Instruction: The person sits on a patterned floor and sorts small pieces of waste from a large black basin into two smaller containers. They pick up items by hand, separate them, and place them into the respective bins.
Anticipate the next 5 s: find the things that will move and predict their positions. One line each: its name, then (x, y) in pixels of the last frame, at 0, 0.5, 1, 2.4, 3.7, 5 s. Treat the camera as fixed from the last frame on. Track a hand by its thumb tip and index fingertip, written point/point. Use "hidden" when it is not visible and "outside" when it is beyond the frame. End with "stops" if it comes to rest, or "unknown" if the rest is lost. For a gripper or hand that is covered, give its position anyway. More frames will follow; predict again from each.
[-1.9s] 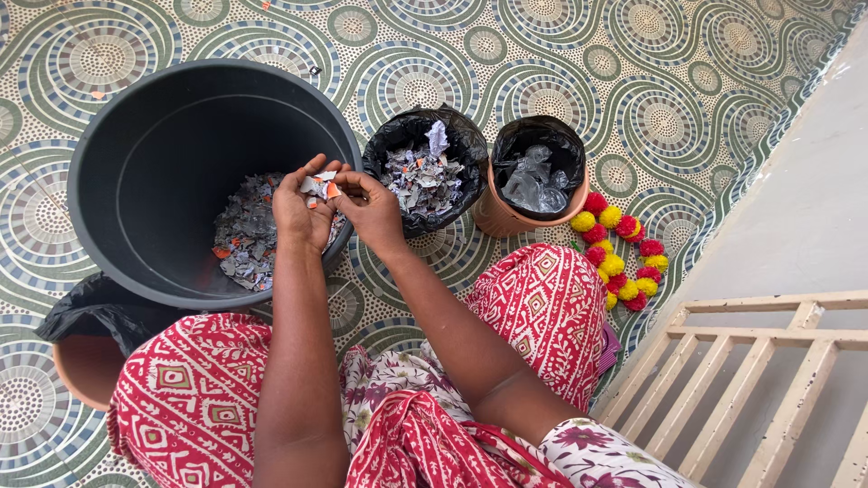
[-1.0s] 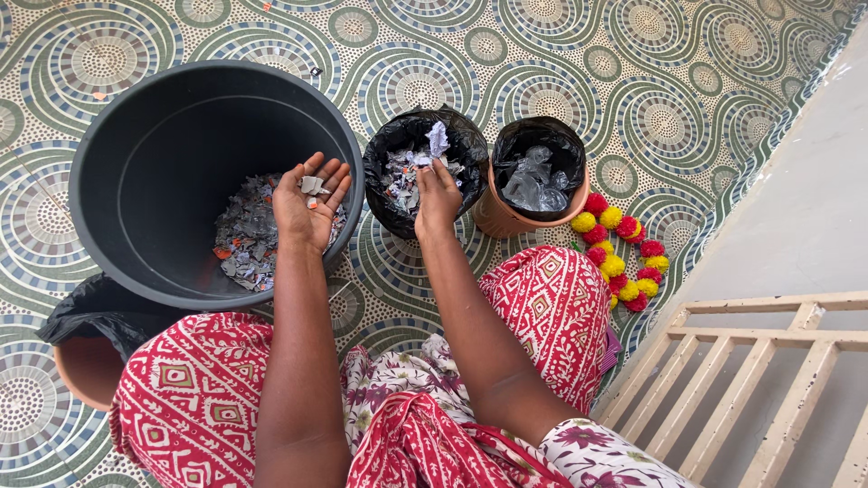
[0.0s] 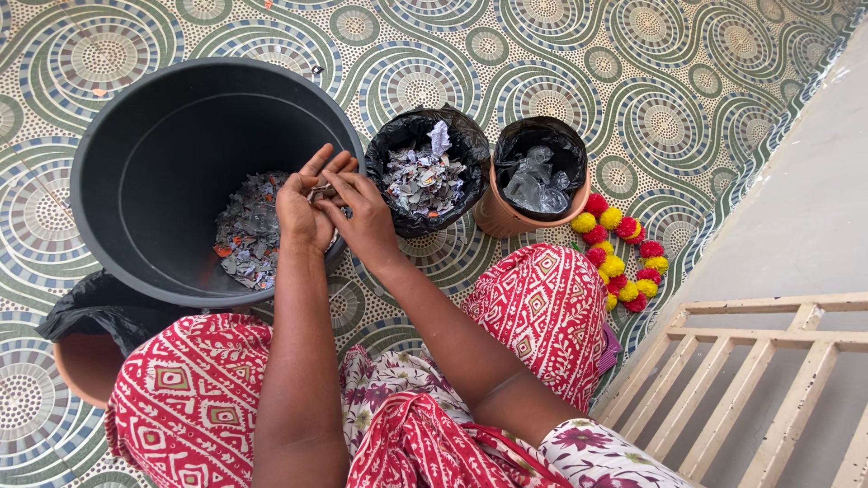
large black basin: (218, 183) (218, 183) (218, 183) (245, 176) (255, 179) (235, 184)
orange and white wrapper: hidden (290, 194) hidden hidden hidden (318, 150)
small bunch of grey paper scraps: (319, 192) (318, 197) (405, 164) hidden hidden hidden
handful of mixed paper scraps: hidden hidden hidden hidden (284, 177) (294, 161)
left hand: (310, 177)/(330, 146) (308, 175)/(331, 145) (283, 172)/(302, 148) (309, 180)/(290, 153) (287, 157)/(295, 162) (304, 130)/(317, 155)
right hand: (321, 203)/(326, 171) (328, 198)/(327, 187) (407, 170)/(413, 157) (372, 222)/(386, 186) (376, 217)/(389, 182) (315, 179)/(320, 133)

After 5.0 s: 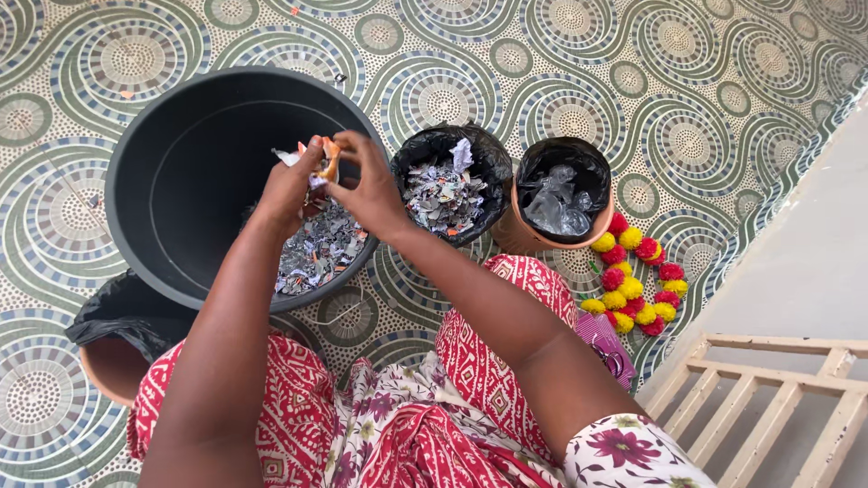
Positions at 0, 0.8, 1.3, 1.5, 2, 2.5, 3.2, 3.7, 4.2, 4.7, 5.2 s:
orange and white wrapper: (328, 159) (347, 167) (335, 166) (334, 166) (335, 166) (339, 162) (340, 161) (363, 145) (505, 121) (542, 213) (544, 216)
handful of mixed paper scraps: (304, 169) (265, 147) (309, 162) (304, 160) (308, 167) (319, 168) (315, 161) (298, 149) (283, 141) stops
left hand: (315, 139)/(328, 164) (277, 130)/(281, 140) (338, 166)/(337, 175) (338, 174)/(334, 178) (333, 190)/(337, 180) (349, 192)/(342, 187) (348, 182)/(338, 166) (325, 164)/(319, 160) (309, 153)/(303, 150) stops
right hand: (323, 188)/(330, 142) (350, 189)/(345, 143) (352, 196)/(338, 147) (357, 189)/(339, 151) (362, 186)/(348, 159) (363, 182)/(350, 154) (361, 187)/(353, 159) (382, 164)/(379, 133) (518, 125)/(513, 114) (553, 206)/(548, 199) (546, 218)/(543, 216)

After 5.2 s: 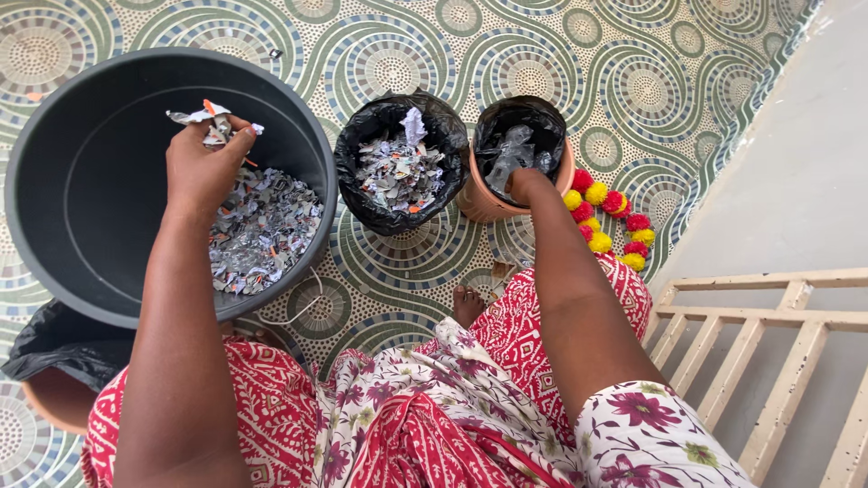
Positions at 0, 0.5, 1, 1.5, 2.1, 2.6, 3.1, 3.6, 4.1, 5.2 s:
handful of mixed paper scraps: (217, 125) (225, 135) (251, 141) (244, 140) (200, 137) (205, 139) (247, 147) (260, 153) (245, 151) (299, 165)
grey printed paper scrap: hidden hidden hidden (278, 156) (330, 124) hidden hidden hidden hidden hidden
left hand: (249, 133)/(245, 132) (242, 121)/(251, 129) (254, 112)/(273, 134) (247, 118)/(263, 138) (205, 109)/(227, 129) (214, 115)/(232, 132) (225, 117)/(265, 131) (255, 136)/(277, 156) (242, 131)/(258, 157) (312, 193)/(308, 167)
right hand: (512, 190)/(510, 188) (357, 171)/(354, 125) (275, 161)/(269, 128) (290, 157)/(285, 151) (352, 131)/(350, 122) (410, 133)/(407, 120) (278, 196)/(275, 137) (278, 187)/(275, 174) (342, 132)/(339, 128) (297, 190)/(275, 135)

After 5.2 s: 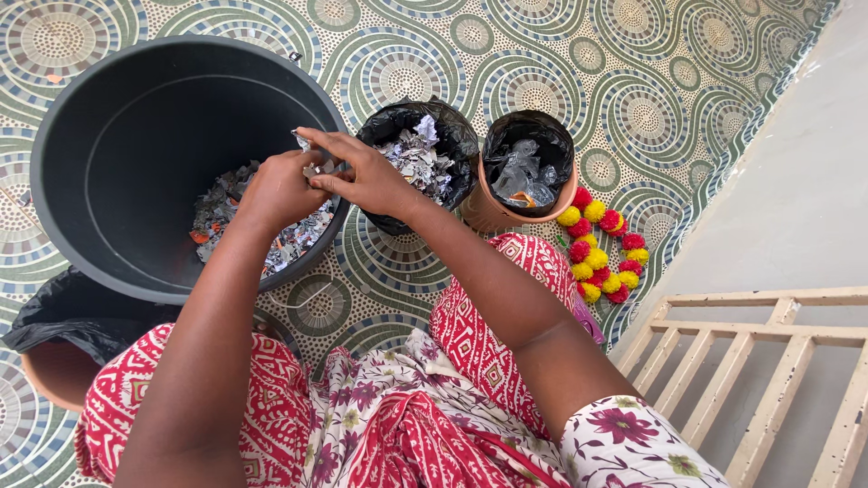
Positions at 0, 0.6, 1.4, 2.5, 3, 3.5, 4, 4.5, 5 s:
handful of mixed paper scraps: (316, 160) (311, 161) (282, 139) (249, 177) (269, 188) (270, 185) (268, 173) stops
left hand: (327, 189)/(325, 162) (323, 181)/(310, 150) (311, 140)/(299, 135) (222, 154)/(243, 158) (247, 166)/(268, 170) (256, 153)/(277, 159) (269, 159)/(271, 157) (262, 158)/(260, 158) (262, 156)/(265, 151)
right hand: (314, 185)/(298, 129) (317, 178)/(317, 154) (354, 138)/(348, 131) (399, 160)/(400, 146) (273, 207)/(261, 174) (281, 178)/(279, 168) (290, 169)/(283, 157) (381, 143)/(385, 131) (274, 191)/(268, 166)

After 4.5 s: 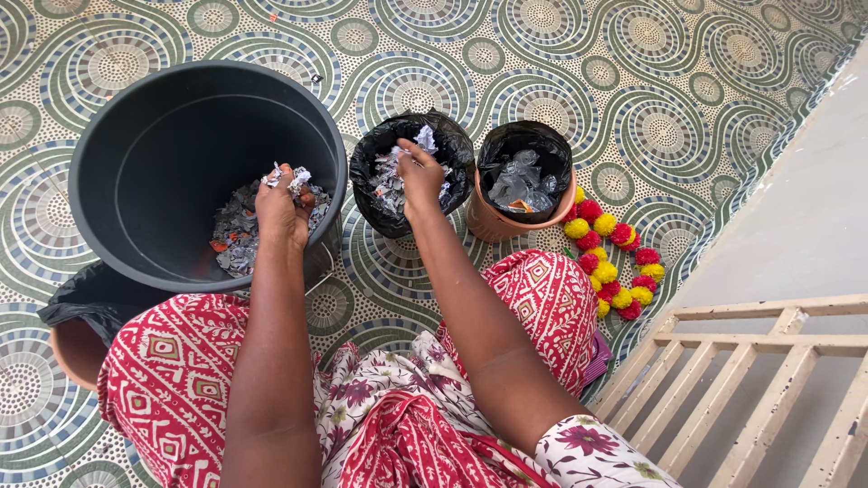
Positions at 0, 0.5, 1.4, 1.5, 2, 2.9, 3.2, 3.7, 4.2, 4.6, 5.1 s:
handful of mixed paper scraps: (293, 183) (290, 182) (302, 185) (302, 185) (304, 186) (307, 183) (307, 185) (301, 185) (305, 185) (307, 188) (312, 178)
left hand: (287, 169)/(286, 168) (288, 167)/(291, 162) (281, 165)/(301, 165) (283, 163)/(304, 164) (275, 161)/(310, 163) (291, 161)/(301, 166) (293, 160)/(303, 164) (287, 161)/(297, 162) (289, 164)/(308, 157) (297, 171)/(319, 151) (297, 168)/(312, 151)
right hand: (397, 155)/(402, 143) (297, 201)/(292, 178) (408, 155)/(420, 145) (362, 152)/(369, 137) (307, 192)/(304, 174) (322, 181)/(319, 169) (339, 173)/(337, 164) (416, 155)/(430, 144) (319, 193)/(313, 153) (318, 192)/(316, 179) (328, 179)/(328, 169)

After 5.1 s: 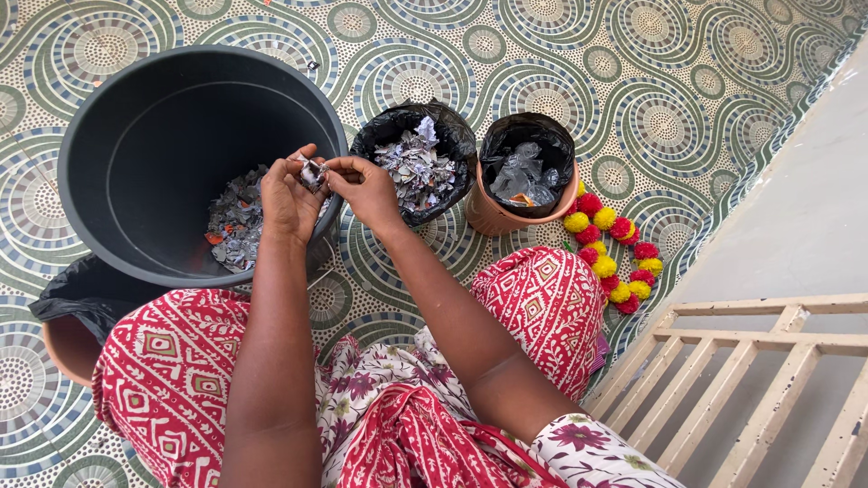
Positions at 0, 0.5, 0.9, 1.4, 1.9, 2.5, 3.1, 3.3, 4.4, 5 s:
large black basin: (202, 168) (202, 168) (202, 168) (202, 168) (202, 168) (202, 168) (202, 168) (202, 168) (211, 163) (230, 159)
left hand: (294, 164)/(310, 147) (296, 176)/(303, 151) (303, 174)/(304, 147) (307, 161)/(305, 139) (301, 164)/(307, 142) (295, 162)/(292, 144) (300, 157)/(290, 146) (307, 155)/(293, 143) (232, 136)/(231, 122) (305, 169)/(310, 169)
right hand: (327, 176)/(326, 166) (391, 149)/(394, 142) (402, 150)/(414, 138) (315, 187)/(314, 160) (322, 182)/(323, 172) (349, 165)/(353, 160) (385, 158)/(390, 148) (331, 172)/(333, 144) (339, 192)/(349, 157) (365, 198)/(384, 159)

